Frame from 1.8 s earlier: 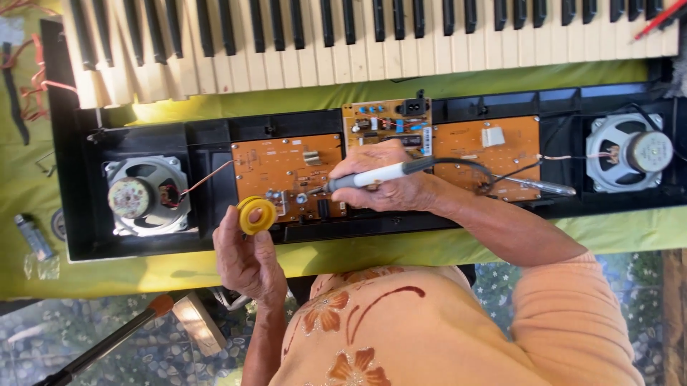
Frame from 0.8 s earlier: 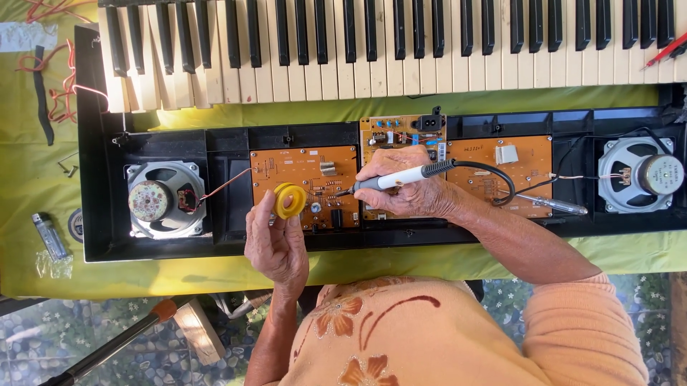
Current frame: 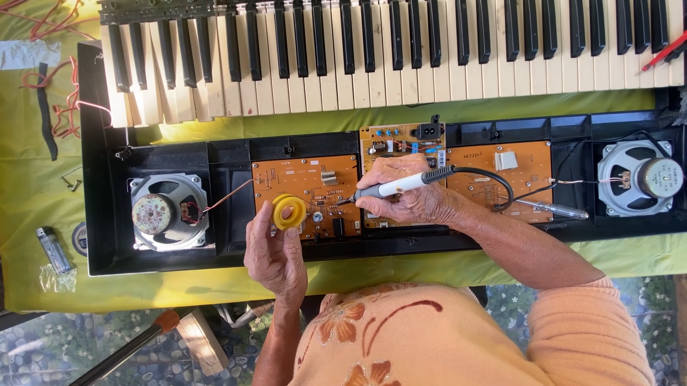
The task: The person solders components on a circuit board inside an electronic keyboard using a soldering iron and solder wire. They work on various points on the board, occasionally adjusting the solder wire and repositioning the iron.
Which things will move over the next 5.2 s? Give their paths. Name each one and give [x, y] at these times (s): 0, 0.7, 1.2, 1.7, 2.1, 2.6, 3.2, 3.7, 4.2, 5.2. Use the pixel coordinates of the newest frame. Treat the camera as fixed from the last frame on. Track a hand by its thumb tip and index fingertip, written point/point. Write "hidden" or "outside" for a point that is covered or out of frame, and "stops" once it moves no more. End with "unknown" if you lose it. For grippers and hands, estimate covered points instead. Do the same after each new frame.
white and grey soldering iron: [394, 188] [396, 183] [418, 160] [455, 131] [448, 143] [441, 138] [431, 138] [447, 127] [438, 134] [424, 136]
yellow solder wire spool: [289, 212] [289, 212] [383, 185] [402, 146] [395, 153] [388, 133] [388, 129] [394, 131] [387, 121] [385, 120]
left hand: [288, 230]/[264, 207] [289, 230]/[265, 207] [370, 197]/[382, 171] [400, 143]/[404, 116] [402, 140]/[407, 129] [381, 129]/[384, 110] [379, 124]/[381, 109] [390, 133]/[386, 117] [397, 128]/[392, 111] [367, 116]/[371, 113]
right hand: [354, 196]/[355, 193] [360, 191]/[356, 183] [401, 171]/[377, 136] [415, 123]/[427, 99] [407, 136]/[419, 113] [403, 137]/[416, 106] [410, 123]/[409, 103] [423, 110]/[428, 89] [412, 119]/[414, 100] [408, 118]/[407, 106]

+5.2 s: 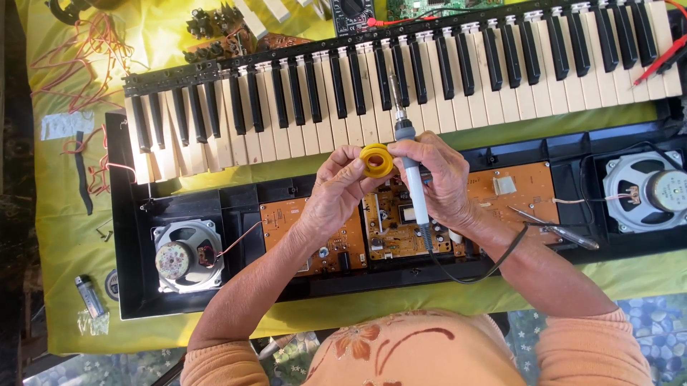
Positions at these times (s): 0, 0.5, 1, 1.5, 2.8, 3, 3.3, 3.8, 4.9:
white and grey soldering iron: [412, 174] [407, 184] [414, 182] [408, 203] [390, 230] stops
yellow solder wire spool: [376, 161] [378, 177] [370, 181] [343, 216] [296, 244] [294, 243] stops
left hand: [359, 158]/[364, 154] [364, 162]/[372, 165] [367, 168]/[364, 180] [336, 210]/[338, 218] [309, 249]/[298, 240] [306, 249]/[296, 239] [309, 249]/[297, 237] [305, 251]/[293, 235] [301, 249]/[283, 229]
right hand: [396, 158]/[393, 148] [385, 171]/[382, 159] [389, 171]/[390, 158] [378, 194]/[373, 185] [358, 241]/[354, 230] [359, 240]/[355, 229] [359, 239]/[355, 229] [360, 242]/[357, 231] [359, 245]/[356, 234]

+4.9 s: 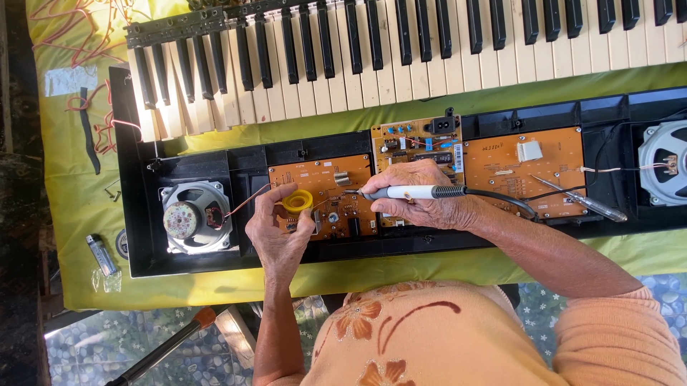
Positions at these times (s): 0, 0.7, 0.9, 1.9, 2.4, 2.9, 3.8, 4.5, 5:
white and grey soldering iron: [403, 192] [410, 196] [420, 226] [425, 245] [423, 243] [422, 241] [418, 241] stops
yellow solder wire spool: [297, 200] [297, 200] [304, 202] [307, 214] [306, 214] [306, 212] [301, 214] [309, 208] [314, 204]
left hand: [308, 211]/[290, 188] [306, 212]/[293, 195] [313, 212]/[300, 198] [314, 224]/[305, 212] [315, 224]/[305, 212] [313, 222]/[306, 209] [308, 224]/[302, 210] [315, 218]/[307, 206] [322, 213]/[314, 201]
right hand: [369, 203]/[365, 192] [375, 208]/[368, 193] [385, 233]/[380, 211] [390, 252]/[385, 235] [389, 249]/[383, 232] [389, 247]/[382, 231] [386, 249]/[378, 229] [390, 237]/[385, 220] [385, 239]/[382, 218]

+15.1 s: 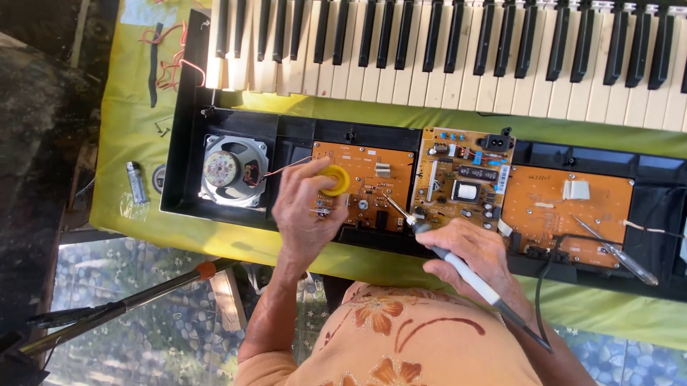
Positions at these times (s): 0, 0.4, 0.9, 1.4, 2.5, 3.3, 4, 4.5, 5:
white and grey soldering iron: [459, 267] [502, 253] [486, 253] [488, 251] [544, 249] [553, 249] stops
yellow solder wire spool: [334, 180] [172, 158] [193, 161] [210, 166] stops
left hand: [338, 188]/[333, 184] [163, 165]/[159, 161] [198, 162]/[187, 162] [225, 166]/[207, 173] [401, 157]/[403, 138] [464, 136]/[471, 141] [472, 122]/[478, 133] [471, 131]/[484, 134] [458, 126]/[481, 132]
right hand: [422, 266]/[417, 240] [484, 252]/[477, 222] [459, 244]/[458, 218] [461, 237]/[464, 223] [516, 221]/[520, 213] [520, 229]/[535, 213] [523, 232]/[534, 215] [517, 230]/[532, 213] [516, 230]/[530, 213]

